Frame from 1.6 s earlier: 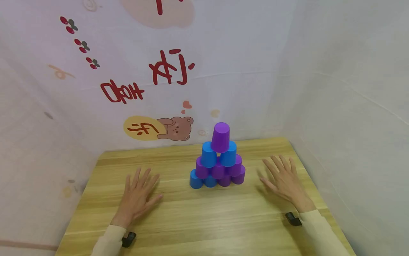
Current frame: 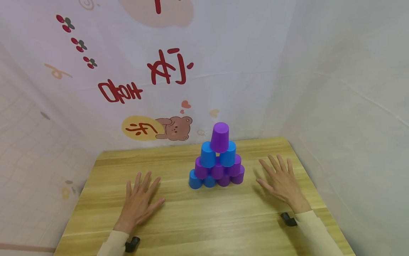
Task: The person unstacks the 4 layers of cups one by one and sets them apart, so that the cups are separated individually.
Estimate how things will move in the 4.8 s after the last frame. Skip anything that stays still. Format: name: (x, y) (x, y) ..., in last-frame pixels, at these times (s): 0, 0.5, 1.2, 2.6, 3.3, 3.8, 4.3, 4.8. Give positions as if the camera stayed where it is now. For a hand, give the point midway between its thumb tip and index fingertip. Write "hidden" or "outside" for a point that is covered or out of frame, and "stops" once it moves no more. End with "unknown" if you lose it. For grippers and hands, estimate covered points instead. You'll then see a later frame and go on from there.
purple plastic cup: (220, 137) (220, 137) (220, 137) (220, 137) (220, 137) (220, 136) (219, 135) (212, 133)
left hand: (160, 190) (165, 186) (176, 163) (208, 133) (220, 130) (222, 131) (221, 131) (212, 129)
right hand: (260, 172) (257, 172) (247, 173) (239, 174) stops

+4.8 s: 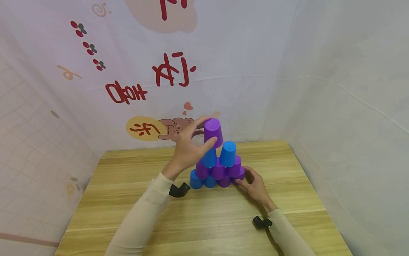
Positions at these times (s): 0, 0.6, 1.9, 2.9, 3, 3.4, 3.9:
purple plastic cup: (213, 133) (194, 134) (170, 158) (170, 165) stops
left hand: (213, 128) (192, 130) (167, 155) (168, 163) (168, 163) (168, 163) (169, 160)

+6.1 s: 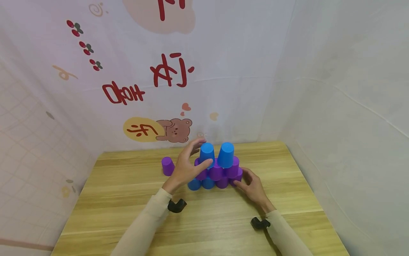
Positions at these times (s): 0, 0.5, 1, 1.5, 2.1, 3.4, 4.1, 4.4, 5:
blue plastic cup: (207, 155) (207, 155) (207, 155) (206, 155) (200, 151) (164, 143) (151, 145) (146, 149) (147, 157)
left hand: (208, 151) (208, 151) (208, 151) (206, 151) (199, 147) (160, 140) (146, 141) (141, 145) (143, 153)

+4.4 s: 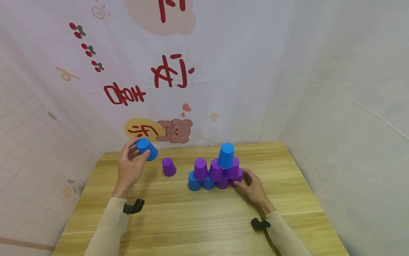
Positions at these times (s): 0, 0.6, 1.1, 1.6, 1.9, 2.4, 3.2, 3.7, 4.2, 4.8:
blue plastic cup: (147, 149) (149, 157) (152, 163) (155, 167) stops
left hand: (142, 146) (144, 153) (148, 161) (151, 164) (152, 164) (152, 166) (152, 166) (150, 161) (159, 154) (185, 148)

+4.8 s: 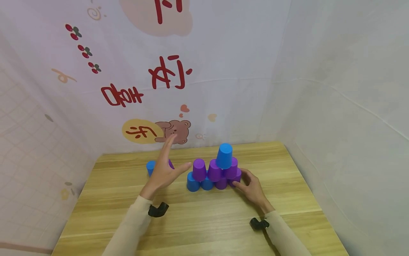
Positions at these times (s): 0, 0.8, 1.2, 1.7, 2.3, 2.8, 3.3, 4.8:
blue plastic cup: (224, 156) (224, 156) (224, 156) (225, 156) (225, 156) (225, 156) (223, 155) (186, 146)
left hand: (183, 149) (221, 151) (226, 152) (227, 151) (227, 151) (228, 152) (225, 151) (184, 143)

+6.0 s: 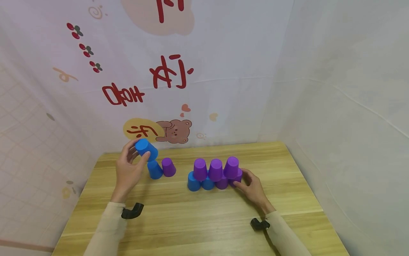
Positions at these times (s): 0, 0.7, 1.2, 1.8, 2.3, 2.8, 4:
blue plastic cup: (146, 150) (133, 158) (136, 164) (139, 168) (141, 170) stops
left hand: (141, 147) (128, 154) (131, 161) (134, 165) (137, 167) (136, 168) (135, 165)

